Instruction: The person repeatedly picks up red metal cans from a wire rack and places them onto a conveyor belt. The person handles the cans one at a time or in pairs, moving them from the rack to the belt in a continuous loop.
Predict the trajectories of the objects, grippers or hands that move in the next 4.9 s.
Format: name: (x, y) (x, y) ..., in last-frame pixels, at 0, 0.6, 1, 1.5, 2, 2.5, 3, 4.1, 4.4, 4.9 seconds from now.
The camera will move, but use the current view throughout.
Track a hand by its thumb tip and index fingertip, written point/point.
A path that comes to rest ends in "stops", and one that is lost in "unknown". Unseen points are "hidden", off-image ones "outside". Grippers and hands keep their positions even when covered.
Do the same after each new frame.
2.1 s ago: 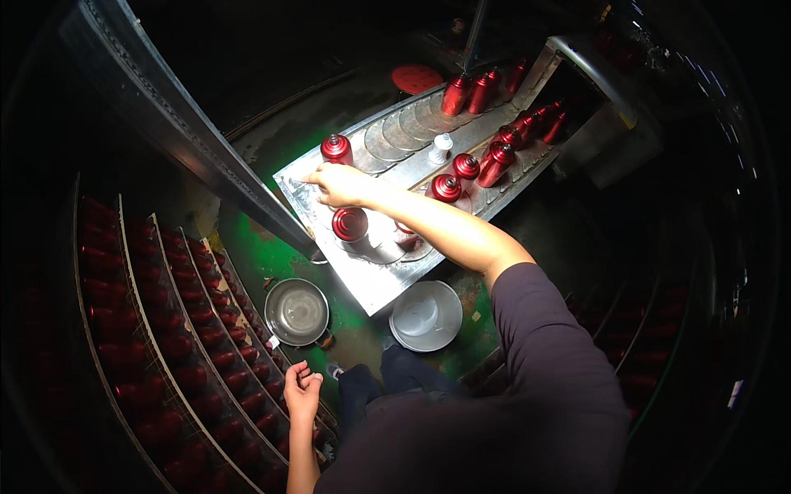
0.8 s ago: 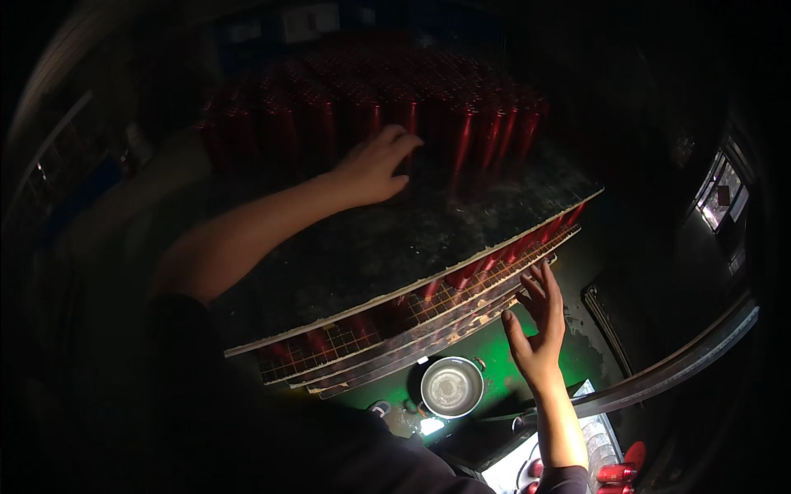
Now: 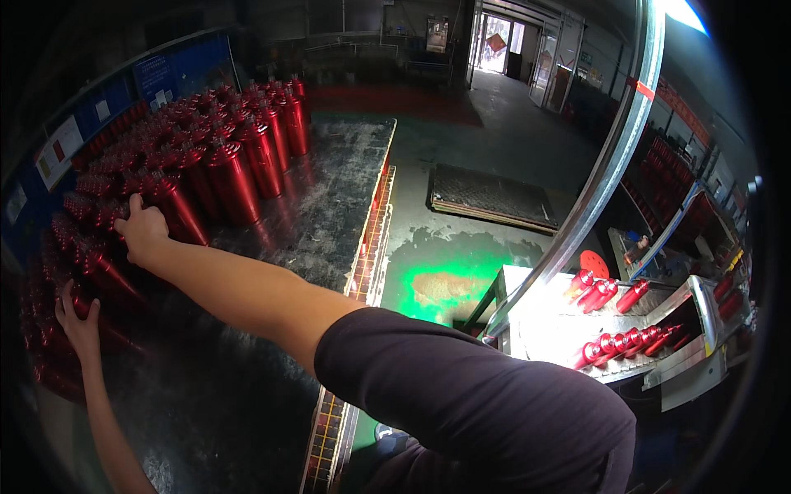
red metal can: (151, 235) (148, 243) (536, 333) (578, 437) (587, 418) (608, 367) (600, 345) (642, 324) hidden hidden
red metal can: (99, 324) (83, 336) (401, 292) (466, 343) (436, 339) (442, 352) (536, 340) (583, 336) hidden hidden
left hand: (89, 303)/(67, 279) (76, 323)/(52, 296) (390, 289)/(372, 195) (481, 312)/(485, 323) (434, 326)/(457, 348) (452, 355)/(456, 347) (534, 322)/(520, 299) (561, 364)/(583, 346) (543, 292)/(557, 280) (135, 268)/(102, 222)
right hand: (136, 259)/(125, 227) (145, 278)/(127, 229) (562, 323)/(555, 272) (593, 425)/(577, 419) (583, 420)/(571, 413) (624, 362)/(627, 366) (596, 343)/(607, 330) (604, 365)/(612, 350) (554, 316)/(554, 295) (288, 244)/(268, 172)

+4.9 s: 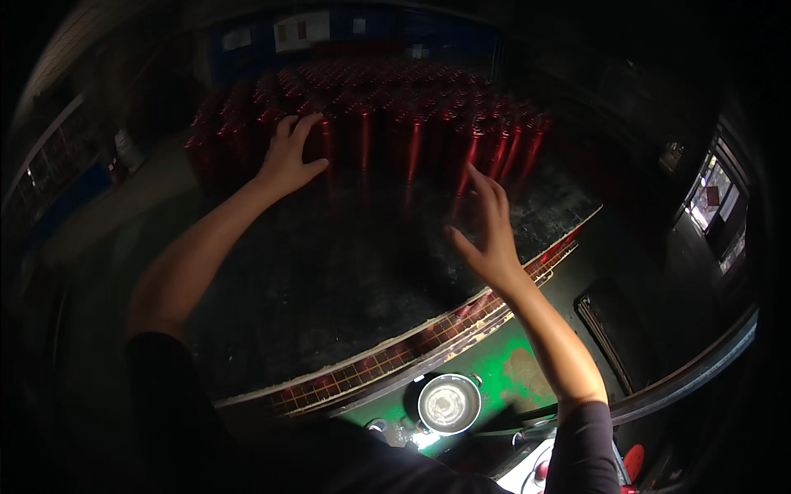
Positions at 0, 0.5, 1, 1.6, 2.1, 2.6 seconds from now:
red metal can: (363, 138) (401, 132) (481, 186) outside outside outside
red metal can: (279, 148) (316, 146) (357, 146) (481, 417) (487, 400) (515, 460)
left hand: (325, 162)/(322, 115) (325, 138)/(321, 110) (354, 152)/(362, 118) (523, 413)/(520, 418) (508, 417)/(504, 423) (554, 457)/(558, 448)
right hand: (454, 232)/(475, 169) (384, 142)/(388, 114) (452, 206)/(486, 162) outside outside outside

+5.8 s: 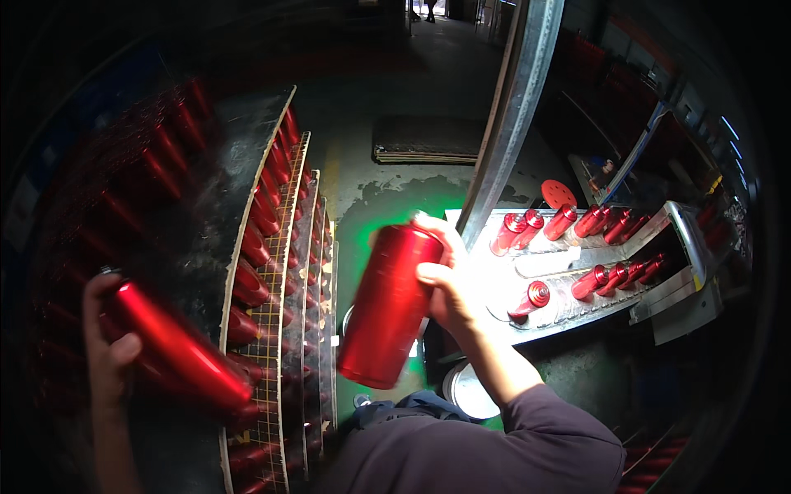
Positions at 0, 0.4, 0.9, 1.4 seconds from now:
red metal can: (388, 305) (541, 384) (558, 375) (580, 317)
red metal can: (176, 346) (366, 333) (369, 315) (404, 331)
left hand: (144, 344)/(126, 275) (373, 294)/(388, 305) (380, 299)/(398, 313) (404, 293)/(409, 299)
right hand: (422, 277)/(423, 227) (560, 362)/(538, 362) (559, 371)/(546, 364) (596, 309)/(603, 313)

